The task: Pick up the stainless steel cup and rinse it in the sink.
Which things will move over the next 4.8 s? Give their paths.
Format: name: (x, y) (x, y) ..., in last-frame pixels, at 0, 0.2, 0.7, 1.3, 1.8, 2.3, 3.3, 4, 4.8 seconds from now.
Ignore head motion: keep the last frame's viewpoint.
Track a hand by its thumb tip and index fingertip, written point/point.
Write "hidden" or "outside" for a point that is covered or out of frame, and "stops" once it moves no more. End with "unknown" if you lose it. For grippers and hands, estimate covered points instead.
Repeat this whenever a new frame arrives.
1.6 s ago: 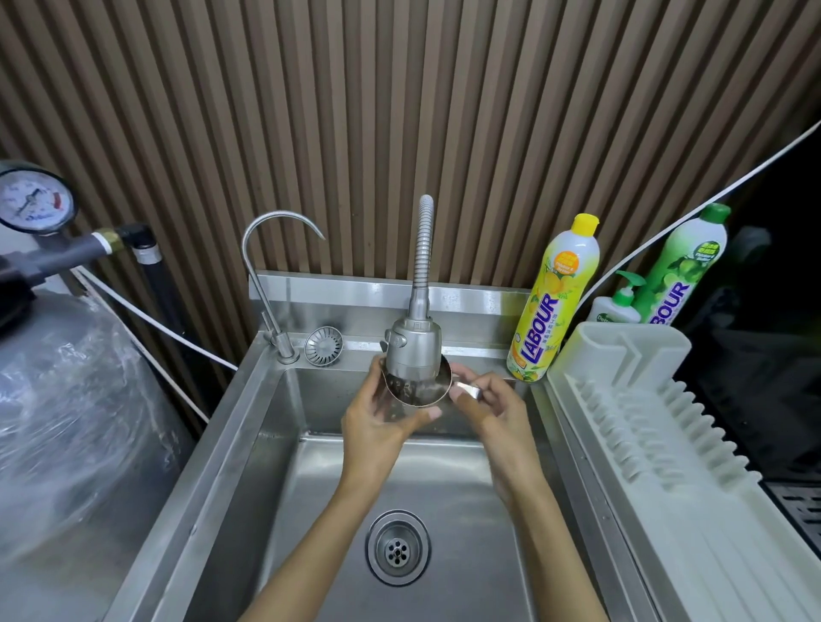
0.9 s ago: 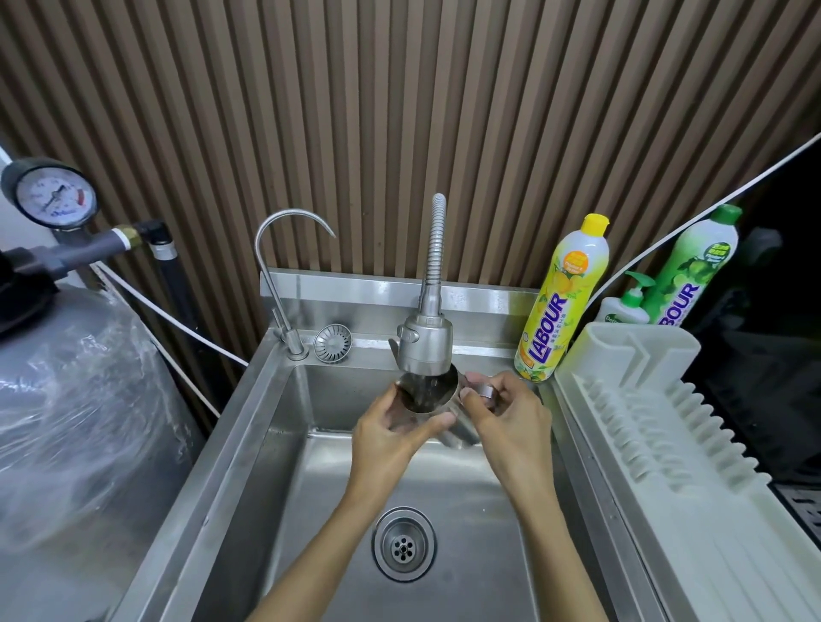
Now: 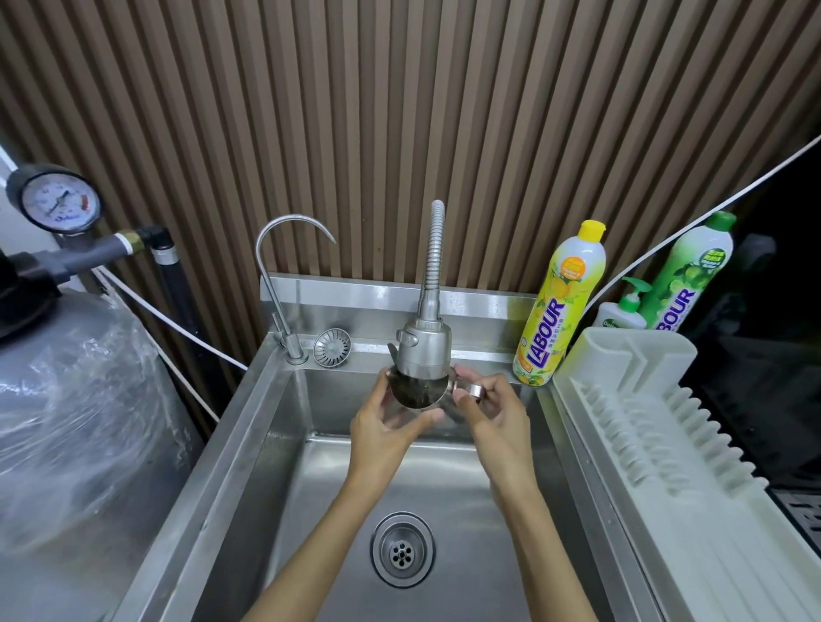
stainless steel cup with handle: (422, 394) (410, 395) (417, 407) (457, 374) (419, 405) (415, 408) (439, 430) (414, 432) (407, 415)
left hand: (443, 422)/(418, 372) (437, 411)/(403, 345) (407, 449)/(409, 433) (405, 439)/(419, 438) (434, 441)/(394, 372) (444, 423)/(397, 353) (462, 429)/(428, 401) (453, 426)/(403, 390) (443, 411)/(379, 364)
right hand: (455, 390)/(463, 392) (442, 396)/(452, 407) (432, 393)/(440, 386) (443, 405)/(428, 391) (447, 404)/(465, 409) (453, 401)/(457, 416) (464, 395)/(481, 414) (452, 408)/(452, 426) (445, 398)/(441, 412)

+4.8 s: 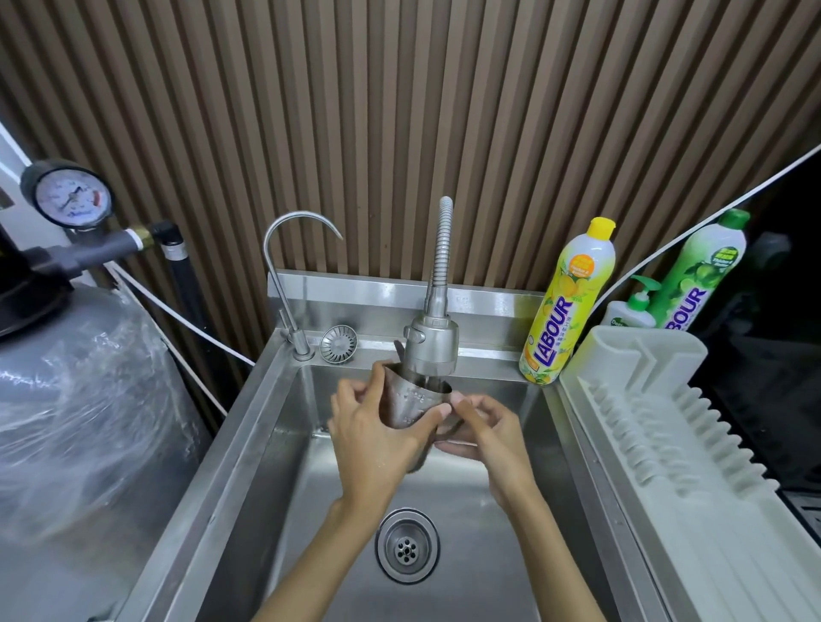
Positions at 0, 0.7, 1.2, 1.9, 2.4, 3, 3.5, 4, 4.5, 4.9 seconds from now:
stainless steel cup with handle: (413, 412) (417, 398) (442, 406) (440, 439) (414, 396) (447, 397) (416, 415) (431, 386) (436, 420) (430, 383)
left hand: (450, 408)/(386, 360) (448, 410)/(401, 346) (466, 435)/(437, 400) (459, 424)/(428, 407) (444, 416)/(408, 346) (462, 419)/(444, 381) (451, 404)/(405, 372) (459, 414)/(420, 346) (460, 405)/(428, 382) (461, 407)/(417, 337)
right hand: (451, 395)/(447, 409) (449, 396)/(454, 408) (473, 395)/(481, 398) (468, 397)/(480, 416) (449, 397)/(452, 410) (475, 379)/(483, 382) (452, 390)/(452, 411) (464, 387)/(478, 398) (466, 379)/(481, 397) (460, 384)/(476, 395)

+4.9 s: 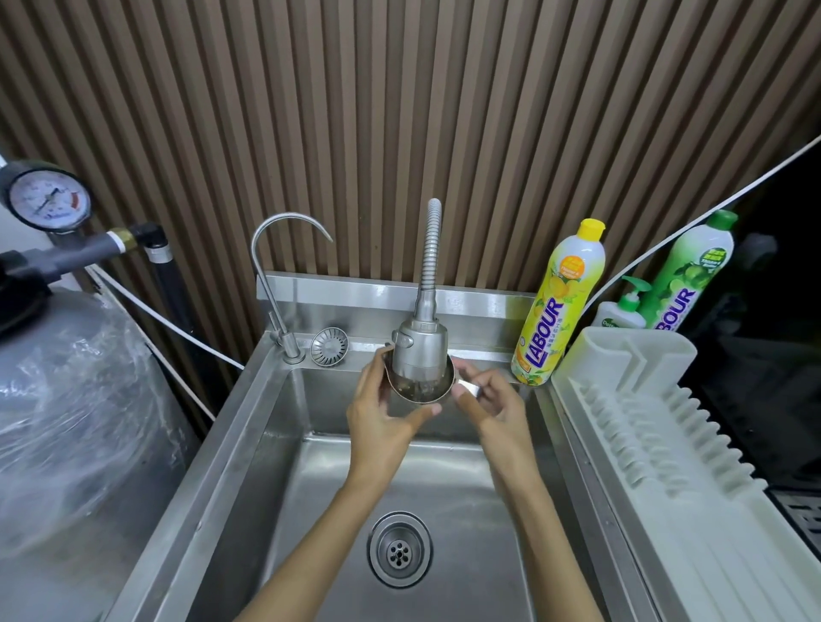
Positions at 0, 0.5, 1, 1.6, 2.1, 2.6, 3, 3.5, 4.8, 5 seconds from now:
stainless steel cup with handle: (419, 387) (422, 425) (415, 387) (432, 392) (404, 415) (445, 388) (459, 371) (420, 404) (414, 426) (437, 404)
left hand: (451, 411)/(407, 341) (447, 415)/(411, 393) (439, 409)/(402, 335) (453, 426)/(422, 377) (439, 416)/(399, 369) (419, 435)/(425, 432) (425, 442)/(433, 439) (441, 440)/(413, 386) (452, 426)/(398, 382) (461, 429)/(427, 387)
right hand: (450, 388)/(465, 399) (451, 389)/(467, 409) (447, 389)/(458, 400) (463, 385)/(476, 395) (441, 391)/(449, 410) (426, 393)/(433, 381) (426, 444)/(425, 409) (453, 403)/(471, 411) (452, 395)/(456, 418) (467, 386)/(478, 394)

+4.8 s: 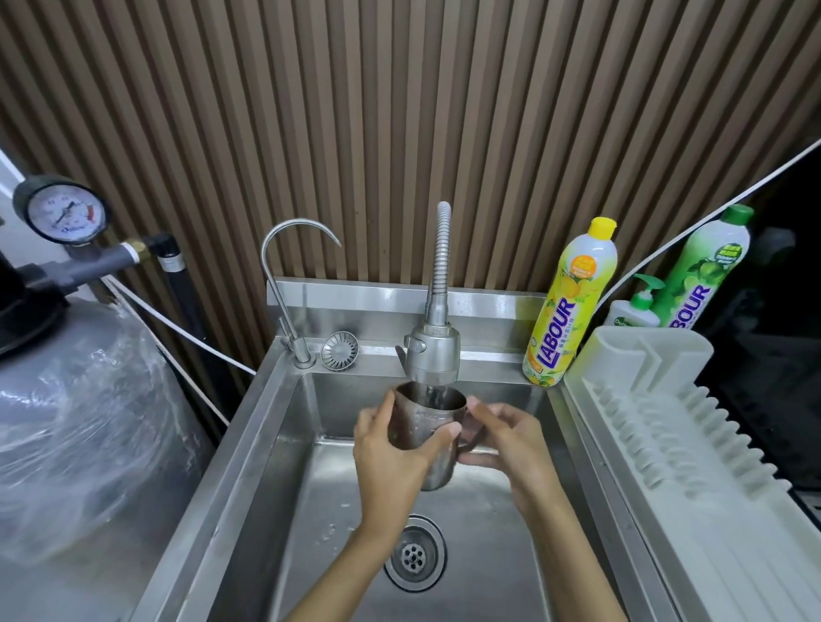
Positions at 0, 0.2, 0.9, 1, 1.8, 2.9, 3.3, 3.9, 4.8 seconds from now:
stainless steel cup with handle: (427, 431) (450, 408) (448, 420) (447, 397) (444, 391) (416, 402) (456, 413) (426, 433) (452, 428)
left hand: (466, 430)/(410, 387) (475, 433)/(439, 390) (472, 422)/(431, 399) (477, 422)/(439, 386) (468, 423)/(438, 376) (453, 416)/(406, 347) (471, 429)/(449, 405) (457, 421)/(413, 400) (470, 434)/(440, 407)
right hand: (464, 399)/(469, 421) (479, 389)/(491, 398) (476, 393)/(490, 401) (480, 390)/(484, 383) (474, 383)/(477, 374) (451, 396)/(460, 409) (473, 390)/(486, 400) (462, 401)/(471, 417) (474, 396)/(491, 411)

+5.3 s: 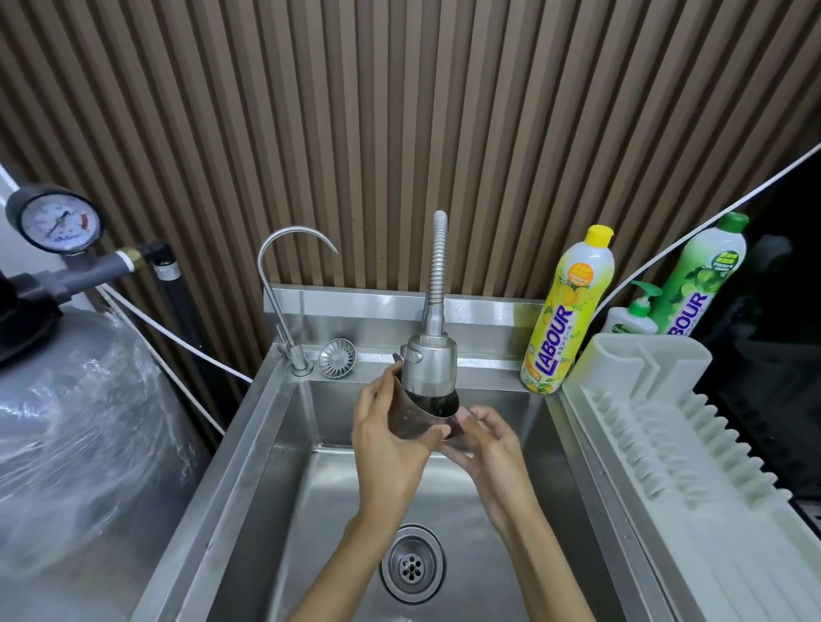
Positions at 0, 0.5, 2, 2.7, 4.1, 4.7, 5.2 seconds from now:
stainless steel cup with handle: (419, 413) (446, 401) (452, 406) (438, 450) (413, 406) (451, 454) (447, 460)
left hand: (453, 425)/(404, 357) (473, 432)/(441, 390) (469, 445)/(444, 401) (462, 450)/(428, 418) (447, 428)/(411, 356) (452, 425)/(441, 402) (470, 433)/(441, 424)
right hand: (454, 412)/(462, 422) (479, 399)/(492, 407) (482, 405)/(485, 400) (458, 410)/(477, 427) (449, 409)/(460, 425) (477, 447)/(474, 458) (473, 465)/(469, 474)

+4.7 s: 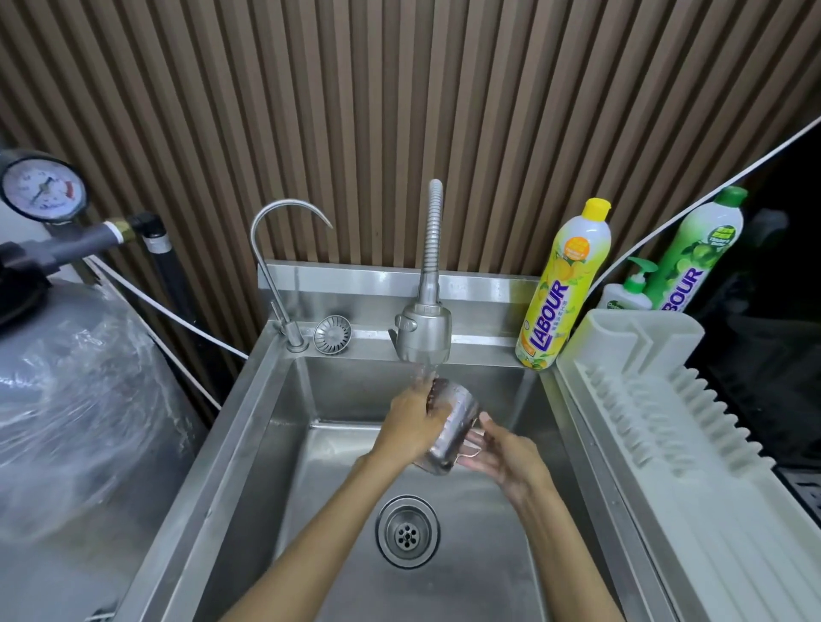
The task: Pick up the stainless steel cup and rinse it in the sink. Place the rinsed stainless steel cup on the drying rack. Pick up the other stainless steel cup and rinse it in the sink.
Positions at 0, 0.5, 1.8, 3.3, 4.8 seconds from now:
stainless steel cup with handle: (445, 426) (441, 432) (714, 392) (687, 416) (687, 416)
stainless steel cup with handle: hidden hidden outside outside (488, 402)
left hand: (446, 398)/(436, 376) (464, 405)/(436, 397) (666, 378)/(670, 367) outside (516, 427)/(462, 383)
right hand: (471, 419)/(468, 429) (467, 437)/(463, 446) (703, 396)/(733, 373) outside (506, 401)/(510, 404)

